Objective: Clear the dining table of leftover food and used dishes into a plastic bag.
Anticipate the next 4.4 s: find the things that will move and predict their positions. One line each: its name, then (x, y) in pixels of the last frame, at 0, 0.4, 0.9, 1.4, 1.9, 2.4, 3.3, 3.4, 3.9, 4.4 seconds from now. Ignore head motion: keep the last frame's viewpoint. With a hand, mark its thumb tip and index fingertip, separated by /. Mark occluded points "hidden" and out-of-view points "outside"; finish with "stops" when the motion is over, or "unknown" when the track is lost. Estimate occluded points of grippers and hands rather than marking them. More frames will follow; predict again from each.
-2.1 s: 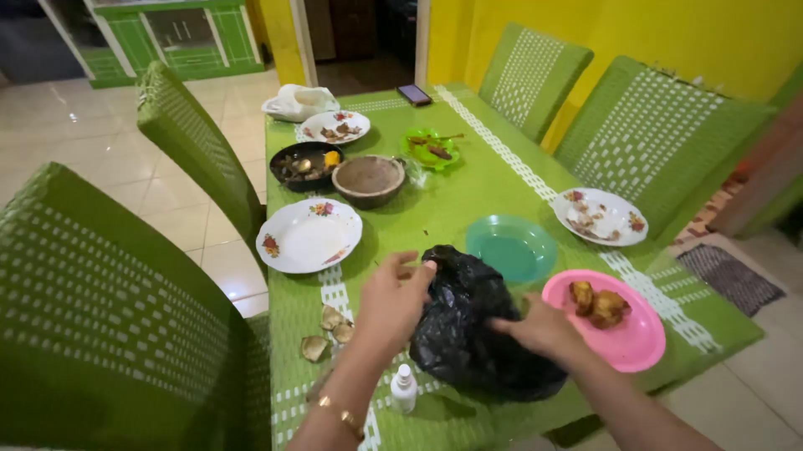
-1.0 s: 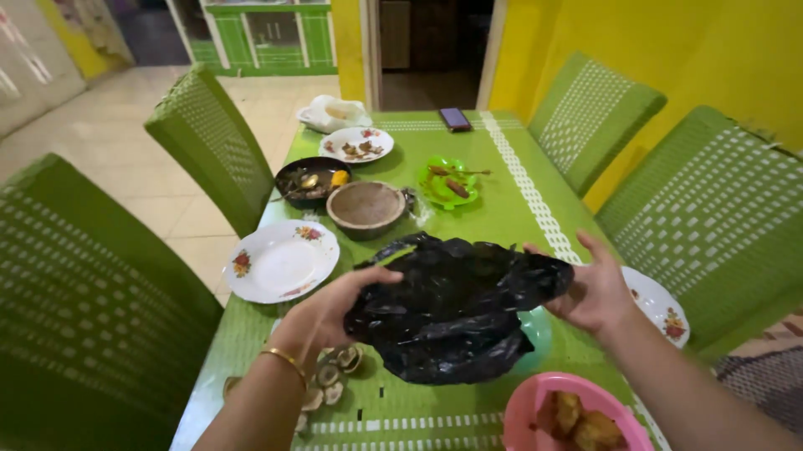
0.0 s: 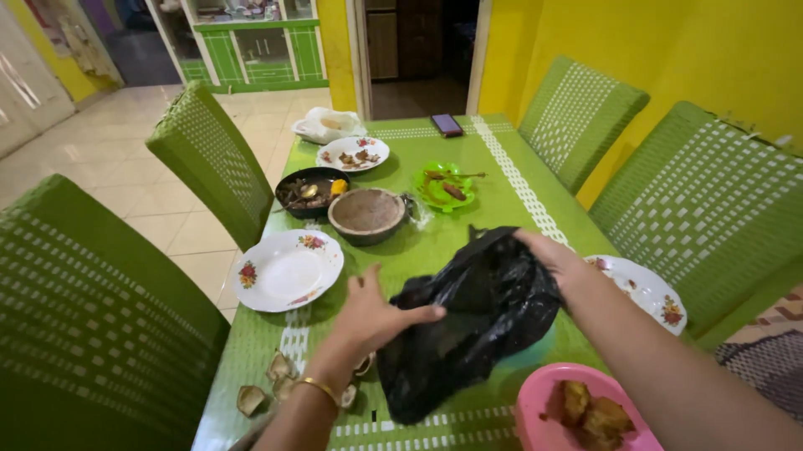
black plastic bag: (467, 323) (463, 335) (456, 336) (450, 337) (439, 332) (458, 323) (457, 315) (458, 316) (440, 315) (420, 322)
white floral plate: (640, 293) (640, 293) (640, 293) (640, 293) (640, 293) (640, 293) (609, 268) (586, 257) (478, 299) (469, 296)
left hand: (436, 314)/(372, 265) (390, 308)/(388, 309) (373, 307)/(373, 299) (366, 312)/(367, 301) (373, 298)/(383, 303) (405, 294)/(406, 300) (429, 322)/(421, 312) (427, 319)/(417, 309) (436, 285)/(446, 285) (444, 309)/(455, 321)
right hand: (506, 235)/(486, 245) (501, 253)/(489, 263) (495, 266)/(488, 267) (491, 278)/(488, 277) (501, 264)/(484, 262) (646, 344)/(650, 343) (629, 302)/(632, 285) (614, 292)/(608, 275) (496, 320)/(491, 294) (485, 323)/(487, 290)

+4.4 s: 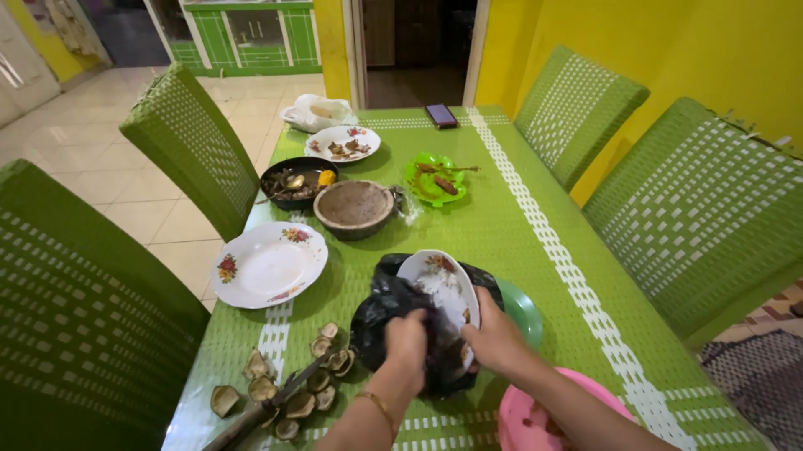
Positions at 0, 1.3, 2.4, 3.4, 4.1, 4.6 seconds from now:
black plastic bag: (399, 321) (380, 318) (382, 333) (389, 316) (374, 312) (394, 317)
white floral plate: (443, 298) (432, 291) (433, 280) (427, 264) (435, 277) (431, 269)
left hand: (424, 309)/(434, 320) (403, 293)/(413, 311) (420, 312)/(421, 333) (427, 282)/(434, 303) (406, 285)/(409, 307) (427, 306)/(421, 332)
right hand: (463, 325)/(467, 291) (461, 312)/(467, 269) (468, 285)/(472, 256) (464, 296)/(466, 253) (473, 294)/(483, 250) (473, 289)/(475, 238)

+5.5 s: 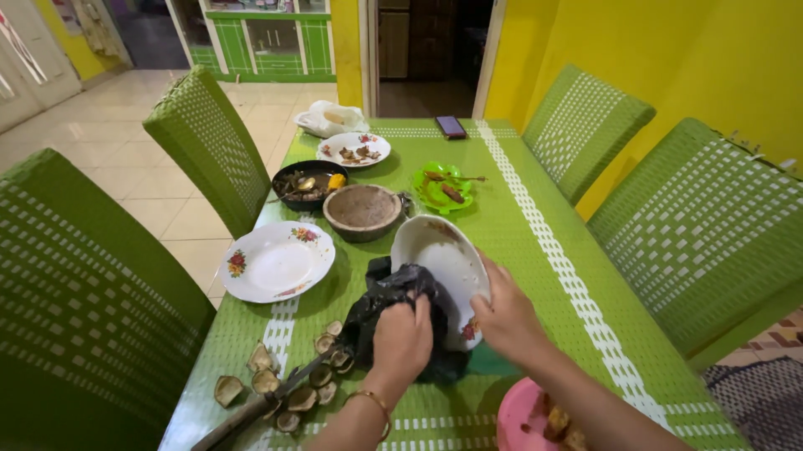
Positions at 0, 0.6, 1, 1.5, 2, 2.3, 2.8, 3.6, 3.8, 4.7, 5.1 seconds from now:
black plastic bag: (391, 313) (384, 311) (380, 302) (383, 303) (387, 308) (392, 308) (372, 297) (394, 321) (403, 316) (411, 358) (411, 358)
white floral plate: (443, 273) (438, 265) (437, 263) (437, 256) (428, 253) (468, 247) (526, 303) (482, 329) (495, 314) (517, 285) (517, 285)
left hand: (425, 295)/(421, 314) (420, 270)/(421, 277) (427, 263)/(421, 252) (440, 274)/(440, 259) (444, 308)/(438, 323) (363, 289)/(372, 311) (285, 299)/(301, 275) (348, 303)/(362, 301) (367, 311)/(377, 311) (284, 292)/(277, 310) (249, 296)/(257, 300)
right hand: (478, 296)/(477, 249) (465, 301)/(463, 259) (457, 303)/(457, 259) (457, 304)/(450, 262) (461, 281)/(456, 240) (510, 258)/(517, 227) (562, 318)/(560, 303) (513, 334)/(516, 334) (527, 325)/(532, 327) (382, 240)/(374, 239) (341, 284)/(340, 289)

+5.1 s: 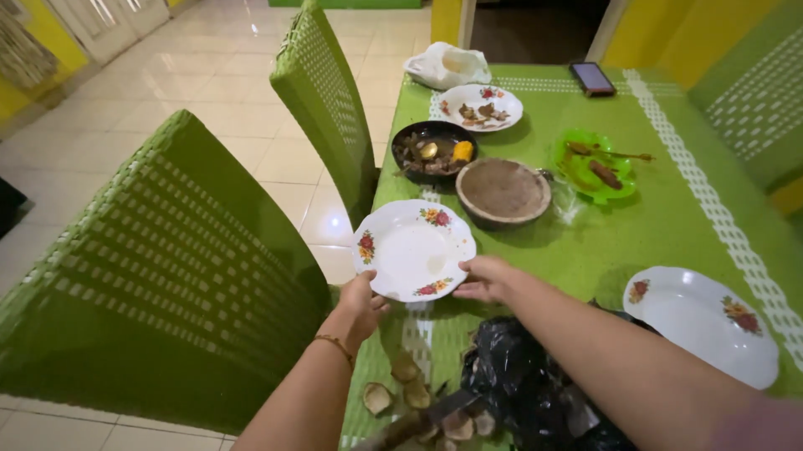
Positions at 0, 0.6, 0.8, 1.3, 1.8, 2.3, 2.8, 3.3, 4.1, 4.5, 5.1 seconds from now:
black plastic bag: (540, 388) (540, 388) (540, 388) (596, 408) (575, 404) (596, 409) stops
white floral plate: (413, 249) (462, 222) (590, 216) (728, 336) (720, 343) (738, 340) (738, 340) (738, 340) (734, 363) (722, 358) (650, 248)
brown stone mortar bowl: (503, 192) (503, 192) (503, 192) (503, 192) (503, 192) (503, 192) (503, 192) (520, 210) (575, 273) stops
left hand: (371, 272)/(375, 275) (414, 243)/(405, 249) (521, 233)/(506, 234) (668, 372)/(645, 338) (625, 346)/(597, 326) (555, 243)/(539, 248) (470, 199)/(457, 204) (474, 230)/(467, 209) (633, 282)/(616, 270) (640, 325)/(631, 334) (562, 236)/(552, 230)
right hand: (461, 265)/(457, 269) (514, 239)/(504, 235) (643, 249)/(632, 243) (781, 388)/(780, 370) (774, 397)/(768, 394) (696, 299)/(710, 292) (546, 221)/(546, 228) (545, 230)/(541, 226) (778, 350)/outside (763, 375)/(759, 371) (677, 259)/(673, 252)

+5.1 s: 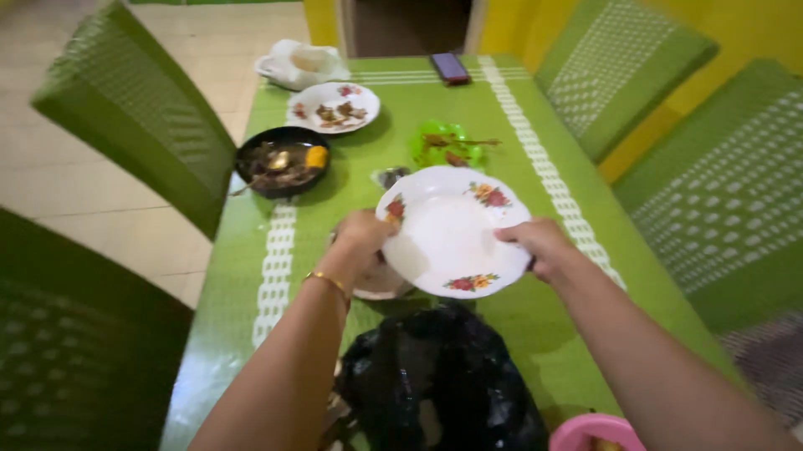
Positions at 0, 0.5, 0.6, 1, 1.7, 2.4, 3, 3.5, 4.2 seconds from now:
white floral plate: (454, 231) (375, 251) (380, 251) (387, 253) (514, 272) (506, 292) stops
lime green scalloped plate: (445, 147) (445, 147) (445, 147) (445, 147) (445, 147) (449, 166) (452, 136) (436, 222) outside
gold spoon: (460, 142) (460, 142) (460, 142) (460, 142) (460, 142) (460, 142) (462, 119) (450, 192) (616, 366)
brown piece of fried food: (457, 159) (457, 159) (457, 159) (457, 159) (457, 159) (457, 159) (465, 144) (452, 238) outside
left hand: (397, 229)/(391, 225) (326, 258)/(318, 261) (329, 259)/(320, 262) (342, 244)/(341, 254) (449, 246)/(450, 263) (386, 200)/(398, 205) (404, 197)/(411, 198) (415, 250)/(423, 237) (498, 424)/(524, 399)
right hand: (496, 233)/(496, 226) (417, 249)/(426, 249) (423, 250)/(434, 247) (431, 226)/(430, 244) (557, 218)/(551, 235) (457, 199)/(455, 203) (469, 177)/(467, 177) (464, 279)/(461, 281) (698, 396)/(689, 393)

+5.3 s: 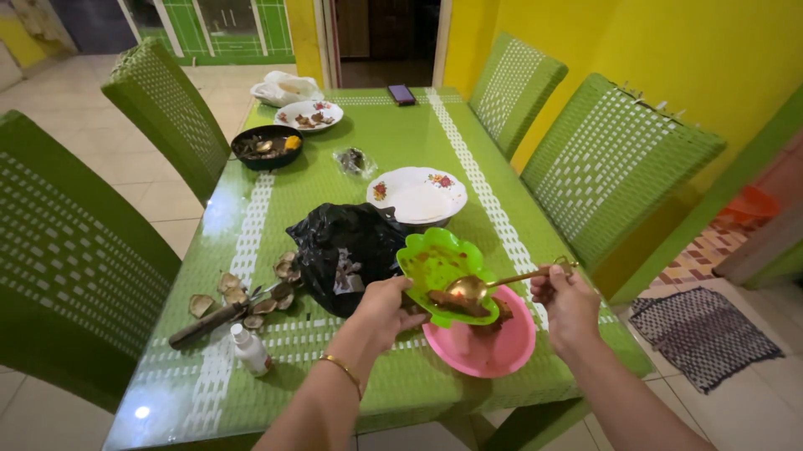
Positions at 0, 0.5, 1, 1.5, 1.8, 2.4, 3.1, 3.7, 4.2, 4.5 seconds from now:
lime green scalloped plate: (445, 276) (442, 284) (431, 288) (440, 281) (429, 285) (388, 290) (390, 295) (408, 285) (428, 214) (420, 187)
gold spoon: (504, 282) (502, 302) (492, 290) (492, 288) (496, 274) (510, 320) (512, 316) (457, 283) (461, 213) (448, 187)
brown piece of fried food: (454, 303) (452, 317) (442, 322) (450, 302) (459, 281) (469, 331) (462, 338) stops
left hand: (409, 281)/(421, 282) (407, 291)/(417, 291) (395, 291)/(409, 294) (405, 286)/(420, 283) (388, 293)/(400, 287) (342, 304)/(352, 296) (345, 312)/(357, 311) (367, 303)/(383, 301) (392, 240)/(402, 231) (382, 206)/(381, 213)
right hand: (557, 266)/(542, 269) (537, 284)/(530, 290) (524, 267)/(514, 273) (525, 270)/(518, 276) (542, 257)/(532, 261) (547, 305)/(532, 311) (562, 310)/(552, 310) (506, 291)/(492, 291) (474, 253)/(476, 247) (460, 221)/(461, 220)

